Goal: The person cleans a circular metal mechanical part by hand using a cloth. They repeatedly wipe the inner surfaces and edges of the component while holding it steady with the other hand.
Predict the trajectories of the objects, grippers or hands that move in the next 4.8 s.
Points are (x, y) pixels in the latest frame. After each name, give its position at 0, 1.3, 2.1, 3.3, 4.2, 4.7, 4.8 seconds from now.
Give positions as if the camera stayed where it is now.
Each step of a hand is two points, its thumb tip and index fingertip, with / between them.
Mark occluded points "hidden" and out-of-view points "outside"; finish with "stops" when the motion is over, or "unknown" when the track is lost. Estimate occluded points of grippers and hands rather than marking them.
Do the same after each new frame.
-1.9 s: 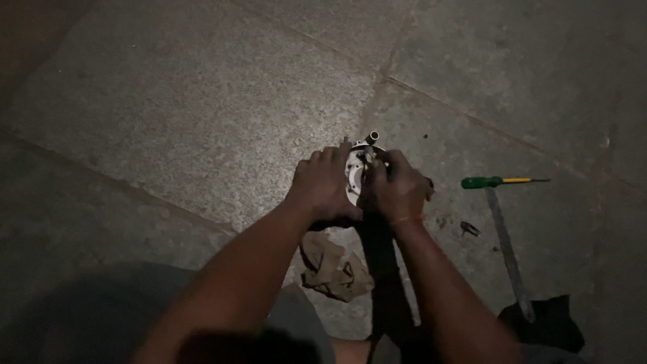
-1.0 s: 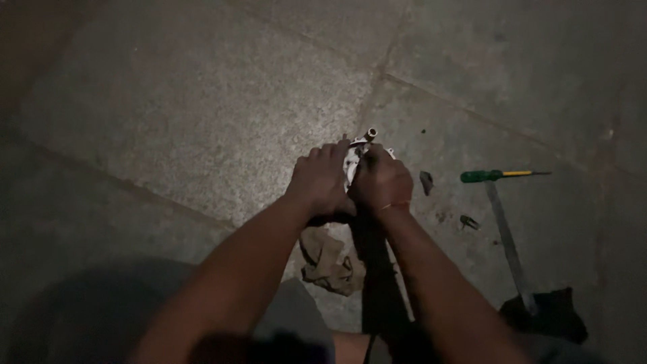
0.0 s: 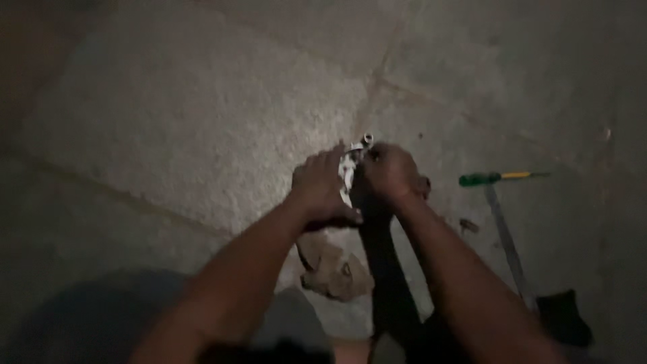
small thin metal hand tool: (371, 155) (344, 171) (358, 168) (361, 167) hidden hidden hidden
left hand: (353, 220)/(338, 143) (339, 183)/(334, 146) (344, 204)/(332, 160) (347, 210)/(332, 159) (346, 210)/(330, 159) (345, 205)/(330, 162) (338, 194)/(331, 161)
right hand: (353, 164)/(359, 159) (344, 167)/(346, 161) (349, 167)/(355, 153) (361, 167)/(366, 163) (351, 161)/(359, 152) (351, 159)/(361, 154) (346, 165)/(358, 159)

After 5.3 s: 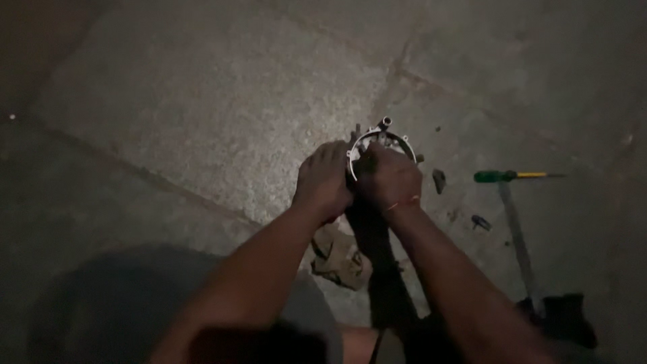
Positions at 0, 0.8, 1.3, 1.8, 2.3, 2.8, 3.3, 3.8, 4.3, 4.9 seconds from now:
small thin metal hand tool: (365, 156) (370, 165) (375, 168) (376, 156) (370, 160) (419, 180) (384, 174) (398, 186) (390, 189) (392, 189)
left hand: (346, 182)/(345, 149) (357, 189)/(345, 145) (362, 193)/(349, 145) (354, 194)/(352, 151) (360, 189)/(352, 145) (375, 205)/(359, 143) (371, 205)/(355, 145) (378, 206)/(359, 144) (370, 203)/(353, 145) (374, 202)/(356, 140)
right hand: (355, 165)/(363, 160) (365, 168)/(372, 164) (373, 171)/(374, 162) (359, 176)/(367, 163) (357, 178)/(366, 167) (415, 185)/(419, 175) (384, 182)/(385, 173) (390, 189)/(395, 184) (392, 202)/(389, 192) (390, 207)/(388, 191)

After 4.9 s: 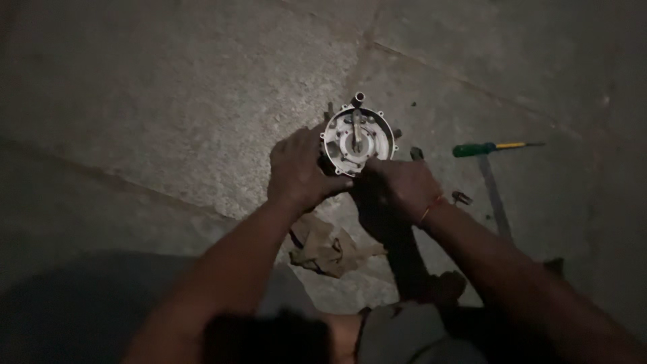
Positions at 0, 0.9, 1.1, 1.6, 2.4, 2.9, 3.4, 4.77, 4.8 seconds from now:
small thin metal hand tool: (369, 169) (364, 170) (349, 167) (365, 171) (380, 171) (442, 154) (414, 149) (385, 174) (392, 172)
left hand: (351, 184)/(327, 119) (353, 189)/(330, 135) (352, 185)/(334, 128) (351, 184)/(328, 122) (353, 185)/(327, 125) (355, 185)/(329, 121) (358, 192)/(327, 145) (364, 204)/(327, 127) (365, 204)/(328, 128)
right hand: (368, 188)/(365, 171) (364, 182)/(362, 169) (366, 181)/(362, 163) (362, 180)/(362, 166) (386, 175)/(392, 166) (438, 161)/(441, 150) (414, 154)/(414, 145) (382, 171)/(388, 164) (382, 171)/(389, 163)

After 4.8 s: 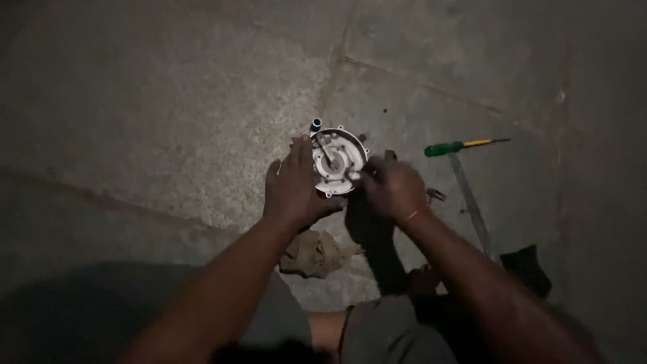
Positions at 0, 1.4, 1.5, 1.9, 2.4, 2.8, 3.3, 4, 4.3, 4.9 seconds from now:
small thin metal hand tool: (368, 175) (355, 157) (358, 167) (357, 166) (353, 164) (353, 168) (362, 169) (357, 162) (353, 157) (353, 152)
right hand: (359, 174)/(364, 167) (348, 160)/(354, 148) (347, 169)/(353, 164) (346, 166)/(352, 156) (350, 175)/(359, 163) (349, 176)/(350, 173) (360, 167)/(367, 163) (356, 162)/(364, 155) (352, 156)/(360, 148) (345, 153)/(355, 144)

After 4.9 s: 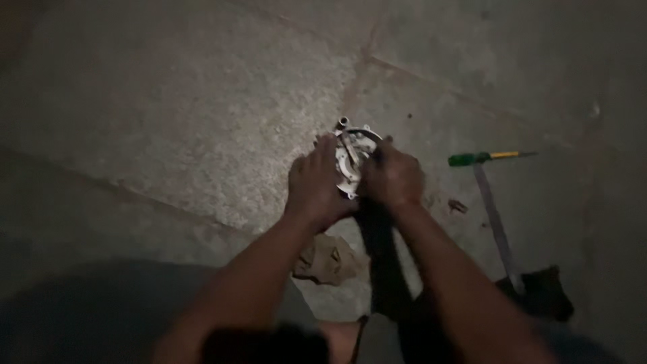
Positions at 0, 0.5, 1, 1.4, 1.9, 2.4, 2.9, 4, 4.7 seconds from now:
small thin metal hand tool: (376, 156) (377, 152) (377, 155) (391, 161) (397, 160) (385, 147) (383, 149) (446, 164) (440, 195)
brown cloth rag: (327, 260) (327, 260) (327, 260) (327, 260) (327, 260) (327, 260) (327, 260) (327, 260) (326, 232)
left hand: (357, 204)/(330, 137) (360, 204)/(328, 137) (359, 206)/(328, 136) (363, 207)/(329, 135) (365, 205)/(330, 135) (365, 205)/(329, 135) (362, 204)/(331, 136) (352, 207)/(323, 130) (328, 201)/(316, 190)
right hand: (368, 156)/(378, 148) (363, 147)/(368, 146) (358, 159)/(367, 165) (386, 159)/(393, 153) (392, 161)/(400, 154) (375, 136)/(385, 133) (368, 145)/(377, 135) (432, 151)/(438, 143) (335, 234)/(331, 212)

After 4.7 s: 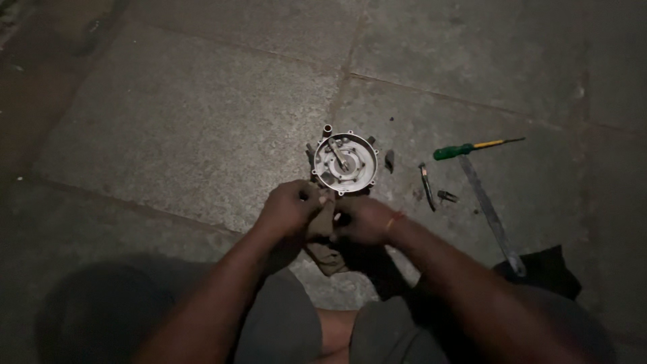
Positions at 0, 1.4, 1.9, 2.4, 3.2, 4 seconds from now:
brown cloth rag: (323, 231) (363, 170) (361, 156) (372, 166) (342, 150) (346, 149)
left hand: (323, 202)/(313, 195) (353, 204)/(312, 150) (355, 201)/(318, 151) (346, 200)/(321, 151) (326, 190)/(317, 153) (338, 196)/(318, 148)
right hand: (332, 231)/(328, 213) (373, 144)/(378, 134) (344, 170)/(352, 134) (348, 186)/(372, 168) (306, 183)/(324, 161) (331, 174)/(328, 148)

